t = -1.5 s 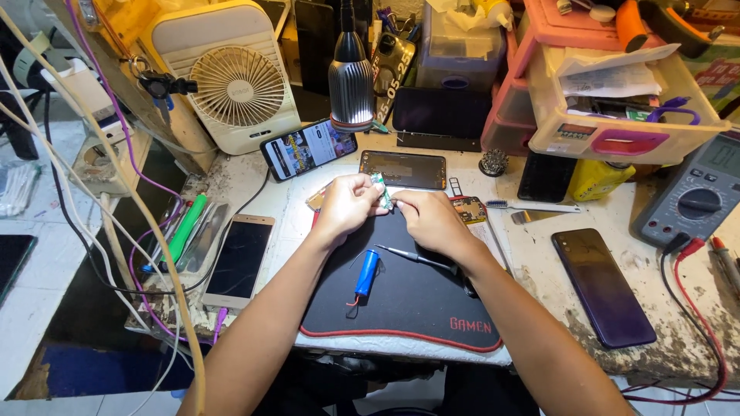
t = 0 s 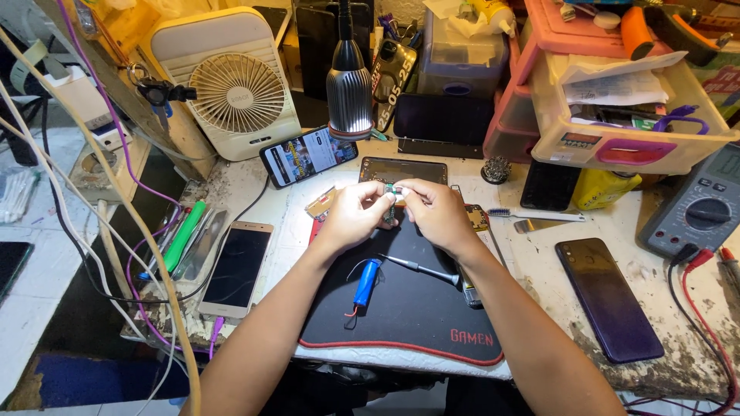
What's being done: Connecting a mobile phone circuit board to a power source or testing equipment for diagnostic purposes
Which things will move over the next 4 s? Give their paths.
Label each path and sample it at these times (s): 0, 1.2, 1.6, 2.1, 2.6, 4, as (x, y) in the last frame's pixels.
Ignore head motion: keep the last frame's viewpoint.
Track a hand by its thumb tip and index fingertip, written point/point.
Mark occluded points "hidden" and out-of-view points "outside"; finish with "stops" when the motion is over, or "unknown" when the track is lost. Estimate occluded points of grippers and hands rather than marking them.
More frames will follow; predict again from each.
small green circuit board: (393, 191) (397, 199) (389, 194) (378, 184) (367, 176) (390, 222)
left hand: (393, 196)/(390, 210) (389, 199)/(387, 196) (379, 190)/(382, 186) (378, 171)/(388, 167) (365, 160)/(372, 150) (387, 217)/(381, 216)
right hand: (408, 192)/(393, 185) (411, 206)/(404, 210) (409, 206)/(404, 202) (408, 203)/(402, 205) (370, 233)/(366, 235) (408, 221)/(408, 225)

